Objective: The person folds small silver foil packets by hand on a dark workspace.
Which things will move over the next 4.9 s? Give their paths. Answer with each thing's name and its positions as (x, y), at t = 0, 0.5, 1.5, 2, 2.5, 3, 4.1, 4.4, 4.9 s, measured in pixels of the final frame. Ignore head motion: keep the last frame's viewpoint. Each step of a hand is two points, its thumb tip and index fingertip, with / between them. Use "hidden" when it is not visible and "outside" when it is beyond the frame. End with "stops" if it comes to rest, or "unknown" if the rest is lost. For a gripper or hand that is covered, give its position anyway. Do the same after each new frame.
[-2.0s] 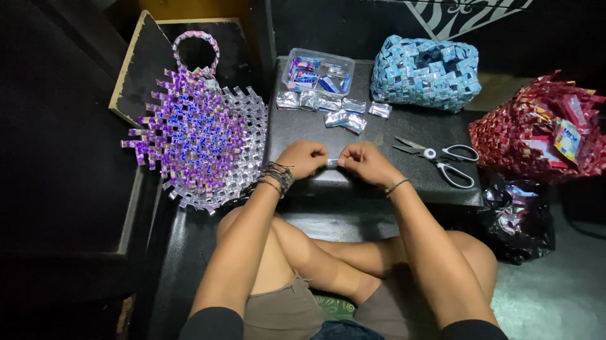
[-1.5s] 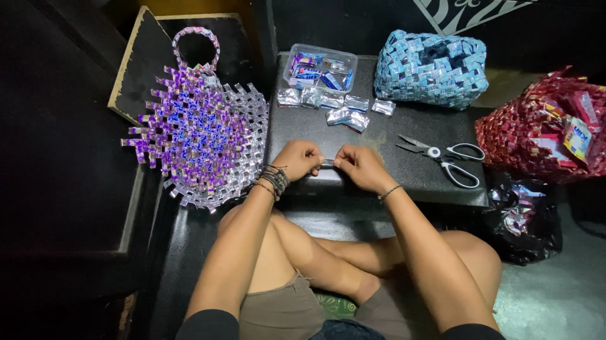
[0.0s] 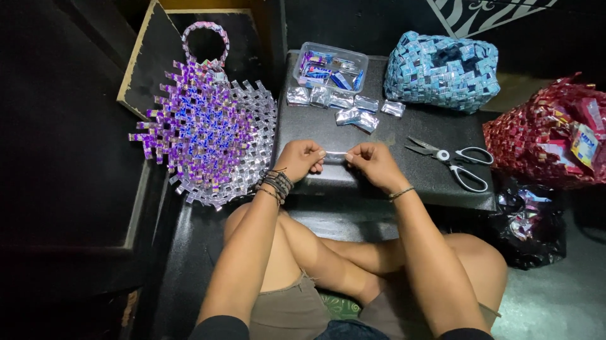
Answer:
small silver foil wrapper: (335, 156) (340, 153) (347, 154) (346, 156) (347, 156) (352, 160) (343, 161) (344, 165) (346, 167)
left hand: (322, 153)/(323, 158) (331, 154)/(332, 146) (338, 157)/(339, 141) (339, 156)/(341, 143) (341, 158)/(343, 144) (344, 160)/(346, 146) (332, 154)/(334, 156) (335, 155)/(334, 160) (337, 156)/(334, 164)
right hand: (348, 158)/(347, 158) (356, 152)/(353, 158) (356, 161)/(354, 154) (355, 162)/(351, 152) (347, 164)/(353, 160) (359, 158)/(356, 161) (344, 177)/(348, 165) (349, 180)/(348, 172) (344, 184)/(348, 169)

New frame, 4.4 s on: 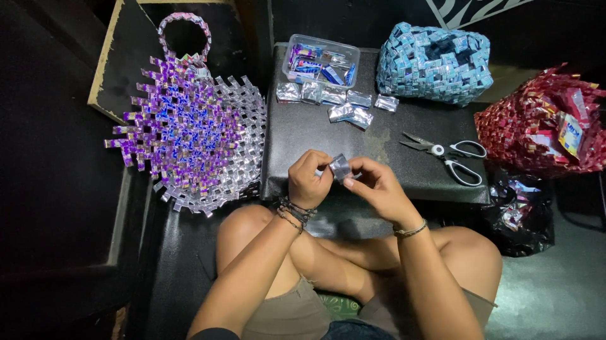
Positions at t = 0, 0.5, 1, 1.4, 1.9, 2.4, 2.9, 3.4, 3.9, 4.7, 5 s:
small silver foil wrapper: (340, 167) (342, 169) (351, 172) (360, 179) (369, 193) (370, 215) (369, 242) (372, 209) (365, 179) (345, 163) (345, 163)
left hand: (330, 157)/(329, 163) (332, 159)/(330, 167) (338, 165)/(335, 179) (345, 174)/(348, 171) (352, 191)/(364, 186) (352, 220)/(360, 214) (346, 248)/(355, 245) (365, 211)/(353, 217) (357, 184)/(356, 166) (341, 164)/(341, 165) (338, 162)/(338, 164)
right hand: (345, 183)/(344, 175) (341, 188)/(344, 172) (363, 179)/(367, 163) (371, 183)/(375, 180) (378, 192)/(379, 193) (379, 225)/(382, 216) (394, 247)/(398, 249) (383, 214)/(390, 222) (374, 185)/(381, 181) (350, 164)/(350, 164) (353, 160)/(352, 164)

